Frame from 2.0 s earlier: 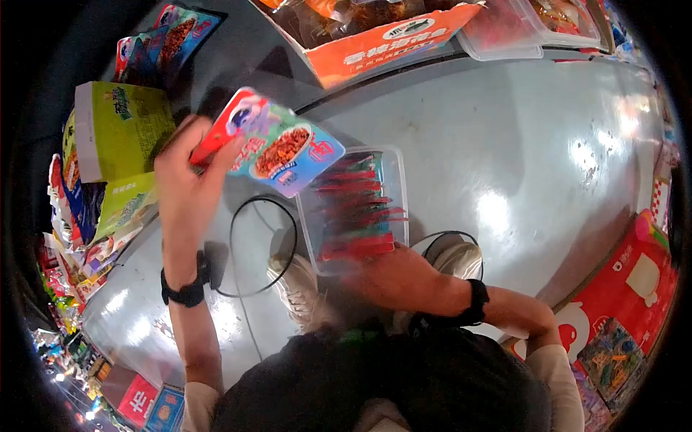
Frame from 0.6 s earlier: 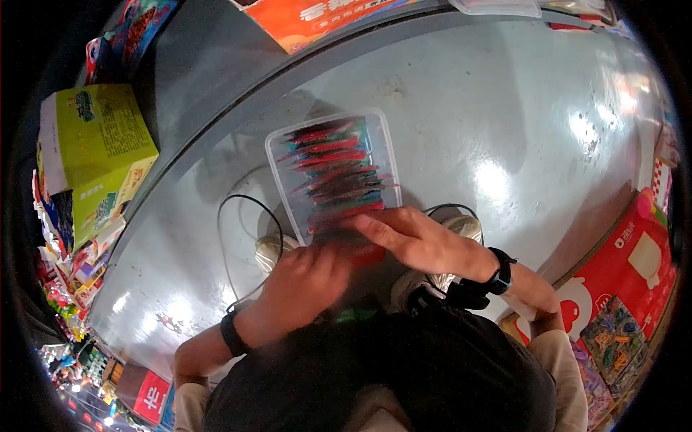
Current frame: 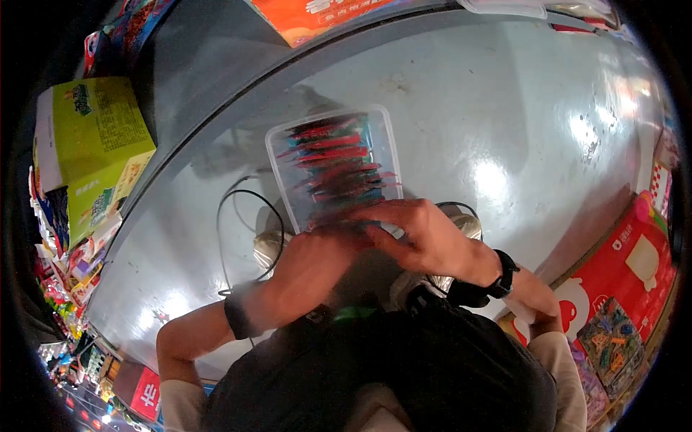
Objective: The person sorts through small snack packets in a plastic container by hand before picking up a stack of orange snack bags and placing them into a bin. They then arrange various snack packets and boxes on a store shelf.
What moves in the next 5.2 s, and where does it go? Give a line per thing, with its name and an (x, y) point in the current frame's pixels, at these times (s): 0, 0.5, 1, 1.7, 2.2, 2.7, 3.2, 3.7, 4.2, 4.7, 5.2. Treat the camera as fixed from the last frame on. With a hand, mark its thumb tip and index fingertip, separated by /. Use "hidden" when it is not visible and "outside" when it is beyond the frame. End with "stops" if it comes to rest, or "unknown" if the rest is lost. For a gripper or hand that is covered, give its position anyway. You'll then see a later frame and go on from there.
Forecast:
red and blue snack pouch: (346, 225) (351, 229) (347, 219) (360, 265) (354, 245) (361, 227) (351, 207) (342, 211) (344, 211) (348, 214) (341, 197)
red and blue snack pouch: (141, 22) (141, 22) (141, 22) (141, 22) (141, 22) (141, 22) (141, 22) (141, 22) (142, 8) (166, 45) (198, 89)
red and blue snack pouch: (102, 50) (102, 50) (102, 50) (102, 50) (102, 50) (102, 50) (102, 50) (102, 50) (96, 45) (90, 58) (121, 54)
left hand: (333, 261)/(344, 241) (326, 248)/(335, 228) (307, 240)/(320, 220) (325, 274)/(347, 237) (325, 250)/(338, 221) (328, 249)/(341, 221) (322, 245)/(337, 214) (331, 265)/(335, 248) (153, 35)/outside (152, 38)/(148, 21) (192, 100)/(186, 76)
right hand: (371, 235)/(357, 221) (399, 253)/(383, 232) (379, 241)/(376, 216) (386, 252)/(381, 224) (380, 285)/(379, 260) (339, 275)/(339, 239) (332, 251)/(322, 225) (329, 243)/(315, 221) (329, 242)/(312, 214) (334, 241)/(317, 219) (329, 211)/(315, 195)

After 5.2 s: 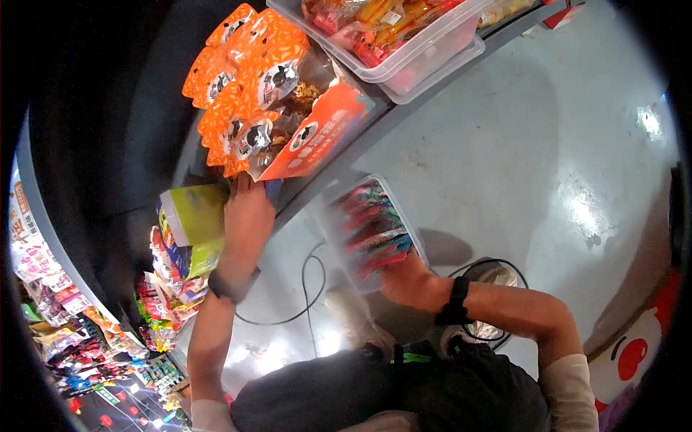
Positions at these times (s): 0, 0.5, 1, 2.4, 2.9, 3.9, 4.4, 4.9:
red and blue snack pouch: (382, 260) (387, 266) (372, 258) (426, 224) (389, 262) (389, 284) (384, 271) (386, 274)
red and blue snack pouch: (270, 190) (281, 195) (286, 184) stops
red and blue snack pouch: (213, 166) (250, 176) stops
left hand: (264, 203)/(258, 187) (257, 246)/(254, 230) (361, 361)/(369, 352) (377, 281)/(377, 273) (366, 272)/(368, 266) (361, 265)/(366, 257) (361, 266)/(366, 258) (366, 271)/(368, 264)
right hand: (372, 271)/(361, 259) (381, 304)/(376, 283) (396, 267)/(391, 250) (452, 227)/(448, 203) (414, 256)/(401, 248) (418, 281)/(397, 267) (404, 273)/(403, 268) (410, 307)/(394, 296)

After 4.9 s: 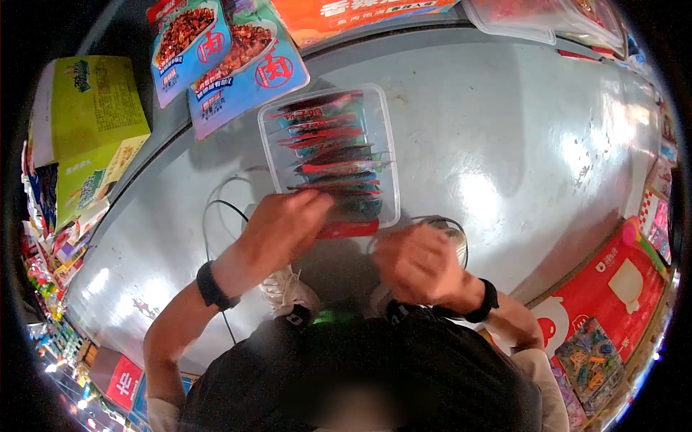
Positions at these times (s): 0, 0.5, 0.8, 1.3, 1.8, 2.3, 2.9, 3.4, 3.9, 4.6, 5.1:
red and blue snack pouch: (348, 222) (350, 221) (357, 211) (344, 197) (341, 193) (324, 204) (324, 204) hidden hidden hidden hidden
left hand: (319, 216)/(324, 206) (319, 216)/(324, 206) (318, 222)/(325, 211) (306, 228)/(322, 206) (313, 228)/(320, 214) (313, 230)/(327, 208) (323, 237)/(320, 232) (314, 242)/(316, 232) (320, 243)/(322, 232) (317, 240)/(321, 228) (324, 241)/(338, 219)
right hand: (388, 270)/(376, 256) (332, 262)/(335, 224) (327, 254)/(325, 219) (330, 233)/(327, 204) (371, 213)/(359, 189) (366, 177)/(355, 171) (342, 213)/(345, 196) (350, 218)/(337, 196) (351, 219)/(340, 187) (362, 215)/(352, 199) (368, 192)/(361, 181)

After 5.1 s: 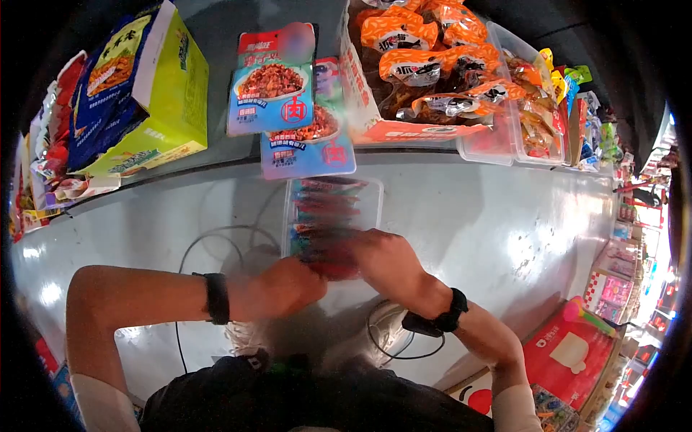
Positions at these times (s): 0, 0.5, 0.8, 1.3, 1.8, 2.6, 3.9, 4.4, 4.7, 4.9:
red and blue snack pouch: (311, 132) (311, 132) (311, 132) (311, 132) (311, 132) (398, 234) (306, 312) (318, 307) (321, 294) (320, 293)
left hand: (306, 292)/(320, 277) (300, 290)/(303, 286) (303, 291)/(309, 283) (303, 292)/(307, 284) (306, 292)/(311, 280) (298, 285)/(315, 268) (296, 273)/(305, 266) (299, 282)/(308, 271) (297, 275)/(304, 269) (295, 278)/(302, 269)
right hand: (357, 257)/(353, 249) (333, 258)/(333, 251) (319, 252)/(323, 243) (329, 267)/(329, 264) (320, 164)/(300, 190) (411, 275)/(410, 254) (346, 302)/(340, 285) (338, 334)/(321, 312) (348, 309)/(339, 291) (346, 305)/(340, 291)

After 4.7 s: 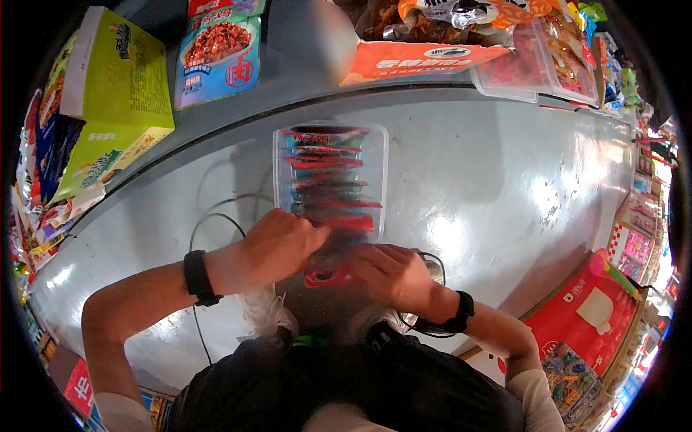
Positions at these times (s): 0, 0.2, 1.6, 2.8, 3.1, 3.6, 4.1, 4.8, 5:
red and blue snack pouch: (220, 45) (220, 45) (220, 45) (327, 286) (368, 316) (362, 310) (351, 279) (325, 253) (321, 256)
left hand: (304, 247)/(310, 239) (302, 250)/(308, 240) (315, 279)/(325, 263) (276, 296)/(287, 283) (326, 337)/(326, 312) (311, 255)/(321, 243) (306, 245)/(317, 232) (310, 242)/(310, 232) (309, 240)/(310, 231)
right hand: (364, 279)/(352, 260) (362, 275)/(353, 260) (252, 143)/(258, 70) (349, 303)/(353, 271) (390, 321)/(363, 303) (393, 317)/(376, 299) (388, 286)/(371, 269) (357, 273)/(354, 264) (352, 272)/(349, 264)

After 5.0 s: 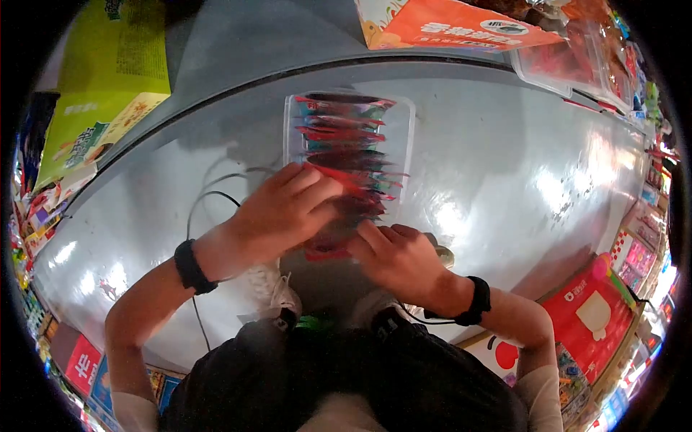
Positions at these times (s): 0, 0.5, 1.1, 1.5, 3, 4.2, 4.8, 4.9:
red and blue snack pouch: (333, 240) (336, 223) (332, 233) (340, 218) (364, 228) (359, 233) stops
left hand: (321, 220)/(322, 211) (316, 219)/(321, 210) (316, 219)/(319, 211) (319, 225)/(320, 217) (330, 226)/(341, 209) (349, 171)/(361, 158) (344, 168)/(362, 149) (342, 170)/(359, 152)
right hand: (365, 258)/(364, 250) (362, 227)/(360, 225) (356, 244)/(353, 234) (356, 237)/(359, 234) (393, 241)/(384, 224) (390, 218)/(384, 192) (385, 211)/(386, 194) (385, 208)/(386, 193)

